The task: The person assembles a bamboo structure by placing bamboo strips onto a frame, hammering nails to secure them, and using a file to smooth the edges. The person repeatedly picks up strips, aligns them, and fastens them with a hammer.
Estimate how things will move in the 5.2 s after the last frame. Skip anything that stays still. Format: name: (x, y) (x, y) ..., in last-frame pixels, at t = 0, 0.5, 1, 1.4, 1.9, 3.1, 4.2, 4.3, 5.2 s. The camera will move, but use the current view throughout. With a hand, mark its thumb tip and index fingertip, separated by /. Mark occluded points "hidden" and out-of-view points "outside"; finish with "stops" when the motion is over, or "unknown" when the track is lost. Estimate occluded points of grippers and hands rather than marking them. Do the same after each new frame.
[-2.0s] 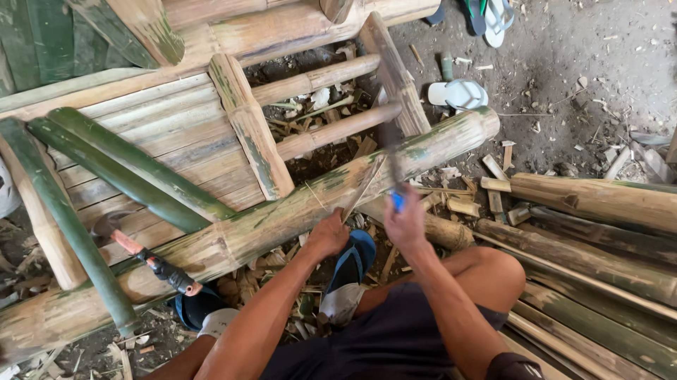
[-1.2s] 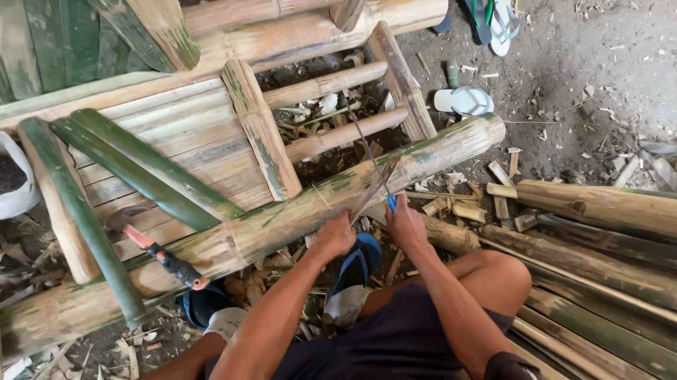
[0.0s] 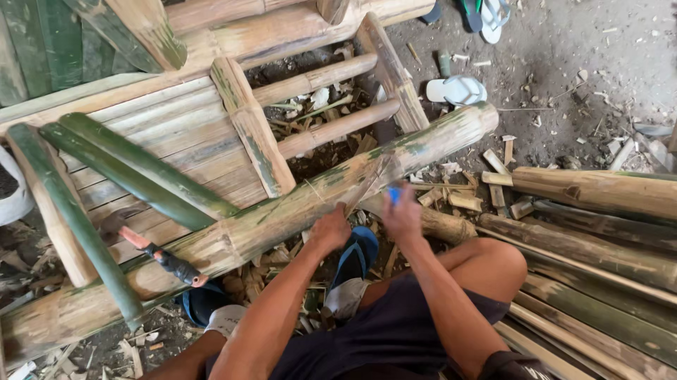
machete with blue handle: (390, 164) (376, 151) (374, 157) (343, 128) (330, 126) stops
claw hammer with orange and black handle: (152, 250) (152, 250) (152, 250) (152, 250) (152, 250) (166, 225) (143, 253) (147, 251) (186, 255)
pale bamboo strip: (336, 220) (335, 225) (312, 232) (148, 173) (153, 148) (157, 158) stops
white plastic nail container: (6, 185) (6, 185) (6, 185) (6, 185) (6, 185) outside outside outside outside
left hand: (344, 226)/(342, 208) (343, 221)/(344, 205) (346, 220)/(328, 193) (218, 194)/(231, 171) (192, 188)/(211, 168) (23, 197)/(19, 187) (67, 288)/(70, 282) (78, 288)/(83, 283) (65, 300)/(64, 289)
right hand: (384, 196)/(395, 190) (384, 200)/(395, 189) (382, 191)/(392, 183) (339, 166)/(351, 142) (223, 199)/(223, 172) (148, 224)/(156, 214) (121, 260)/(133, 245) (124, 259)/(135, 244) (166, 260)/(173, 247)

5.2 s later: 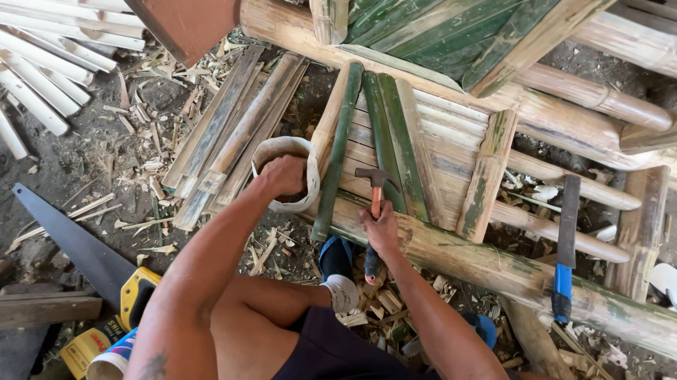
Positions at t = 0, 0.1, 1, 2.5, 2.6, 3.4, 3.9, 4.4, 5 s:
claw hammer with orange and black handle: (374, 222) (380, 224) (492, 260) (484, 252) (503, 244) (473, 258) (415, 231) (372, 209) (401, 206)
pale bamboo strip: (420, 153) (420, 153) (415, 138) (414, 140) (417, 137) (421, 132) (424, 146) stops
left hand: (305, 180)/(307, 172) (307, 175)/(316, 161) (438, 223)/(438, 218) (426, 213)/(444, 199) (423, 212)/(445, 199) (425, 210)/(445, 198) (334, 162)/(330, 162) (301, 169)/(303, 170) (288, 131)/(292, 123)
right hand: (362, 213)/(373, 210) (366, 214)/(378, 213) (491, 271)/(499, 243) (483, 266)/(487, 234) (497, 257)/(510, 227) (466, 272)/(474, 245) (410, 238)/(423, 210) (371, 220)/(377, 194) (396, 211)/(405, 192)

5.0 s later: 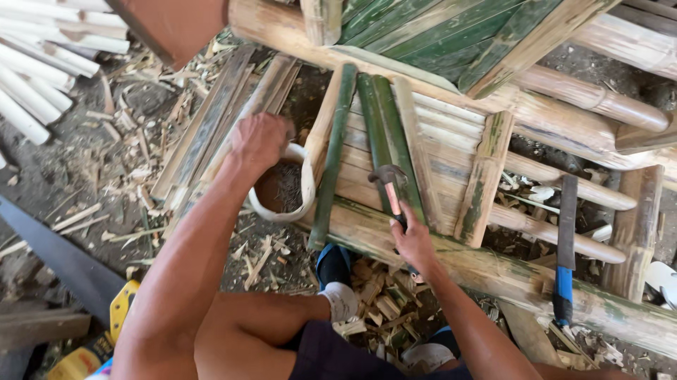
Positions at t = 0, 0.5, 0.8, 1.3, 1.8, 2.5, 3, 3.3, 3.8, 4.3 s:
claw hammer with orange and black handle: (399, 216) (442, 135) (439, 140) (439, 117) (436, 114) (438, 124) (434, 116) (439, 113) (431, 109) (385, 214)
pale bamboo strip: (418, 155) (418, 155) (422, 162) (422, 167) (421, 168) (421, 171) (421, 169) (421, 171) (422, 169) (420, 158)
left hand: (282, 140)/(287, 133) (402, 89)/(403, 81) (405, 78)/(406, 76) (407, 83)/(409, 74) (406, 86)/(406, 80) (420, 134)/(423, 122) (420, 133)/(423, 115) (419, 134)/(422, 118) (416, 141)/(420, 126) (343, 170)/(329, 143)
right hand: (393, 221)/(403, 202) (441, 140)/(448, 109) (438, 145)/(445, 112) (440, 128)/(438, 95) (437, 125)/(437, 92) (436, 125)/(442, 120) (431, 116)/(439, 116) (436, 113)/(441, 100) (431, 109)/(438, 111) (379, 209)/(383, 206)

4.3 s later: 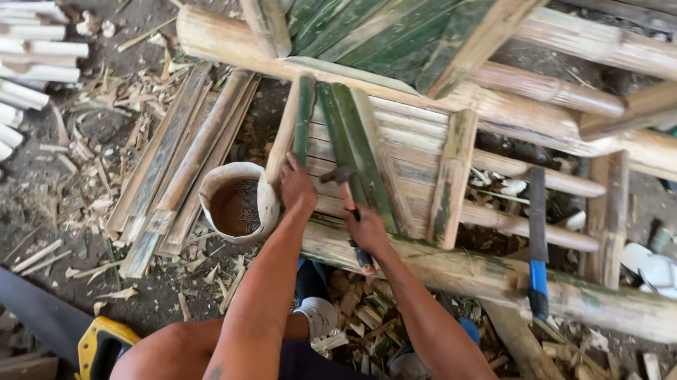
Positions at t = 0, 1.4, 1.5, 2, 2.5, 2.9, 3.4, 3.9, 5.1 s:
machete with blue handle: (538, 243) (600, 323) (649, 322) (597, 286) (536, 294) (479, 241) (437, 208) (453, 212) (483, 251)
claw hammer with orange and black handle: (353, 216) (334, 219) stops
long green bamboo strip: (299, 153) (503, 339) (510, 341) (507, 341) (485, 327) (433, 208) (407, 168) (405, 167) (412, 161)
left hand: (305, 179)/(287, 152) (487, 329)/(472, 315) (490, 331)/(474, 319) (487, 331)/(471, 319) (474, 320)/(465, 298) (422, 192)/(413, 182) (396, 196)/(421, 191) (398, 200)/(413, 184) (405, 199)/(417, 178)
right hand: (344, 213)/(349, 209) (572, 364)/(583, 367) (594, 376)/(606, 375) (567, 353)/(574, 354) (525, 335)/(536, 337) (469, 289)/(478, 286) (434, 251)/(443, 245) (434, 250)/(444, 245) (510, 275)/(515, 278)

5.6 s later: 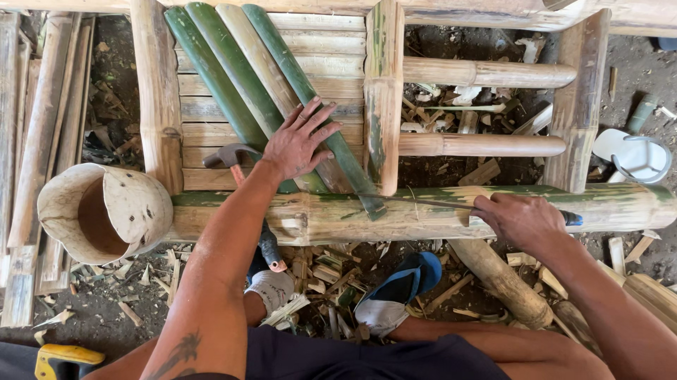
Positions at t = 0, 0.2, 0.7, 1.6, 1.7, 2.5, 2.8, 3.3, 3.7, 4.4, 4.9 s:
machete with blue handle: (465, 208) (458, 206) (494, 205) (385, 252) (385, 251) (389, 252) (386, 242) (399, 288) (549, 279) (567, 228) (520, 214)
long green bamboo strip: (315, 110) (316, 110) (316, 110) (316, 107) (316, 106) (318, 104) (319, 103) (323, 98) (366, 178) (434, 271) (428, 274)
left hand: (333, 155)/(340, 124) (333, 156)/(340, 125) (333, 156)/(341, 123) (335, 151)/(344, 120) (335, 151)/(343, 120) (336, 151)/(346, 120) (337, 152)/(346, 120) (338, 147)/(347, 116) (394, 194)/(387, 169) (446, 275)/(430, 263) (443, 280)/(434, 259)
right hand: (477, 217)/(488, 214) (480, 215)/(491, 214) (516, 205)/(513, 208) (378, 306)/(401, 262) (379, 306)/(401, 260) (382, 306)/(405, 256) (378, 297)/(403, 249) (397, 348)/(414, 292) (497, 342)/(498, 327) (510, 283)/(533, 278) (493, 265)/(512, 258)

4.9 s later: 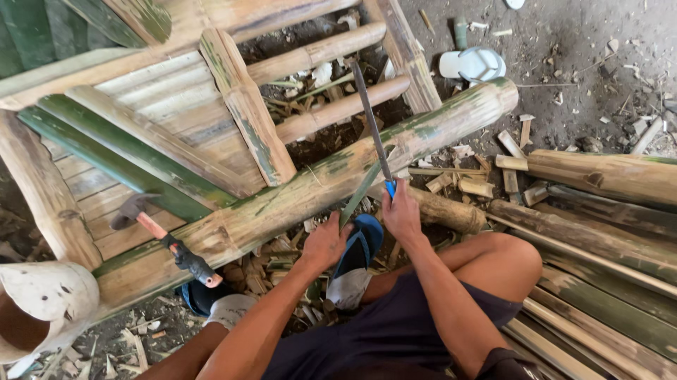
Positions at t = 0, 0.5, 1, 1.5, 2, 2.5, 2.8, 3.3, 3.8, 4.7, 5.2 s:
machete with blue handle: (377, 140) (396, 119) (377, 146) (392, 147) (369, 136) (371, 140) (401, 98) (365, 129) (368, 134) stops
long green bamboo strip: (341, 224) (352, 207) (355, 218) (283, 166) (289, 150) (290, 156) (283, 151) (222, 169) (154, 129) (150, 139) (133, 163)
left hand: (351, 221)/(341, 210) (349, 221)/(343, 203) (369, 224)/(356, 213) (328, 161)/(336, 146) (342, 155)/(347, 145) (345, 157)/(347, 147) (340, 153)/(344, 149) (271, 164)/(267, 170) (209, 148)/(203, 144) (191, 164)/(162, 135) outside
right hand: (384, 189)/(395, 177) (404, 173)/(417, 159) (393, 188)/(407, 174) (403, 185)/(412, 176) (389, 175)/(398, 165) (391, 177)/(401, 167) (406, 164)/(415, 157) (379, 170)/(392, 153) (290, 178)/(290, 164) (225, 184)/(233, 166) (138, 268)/(130, 243)

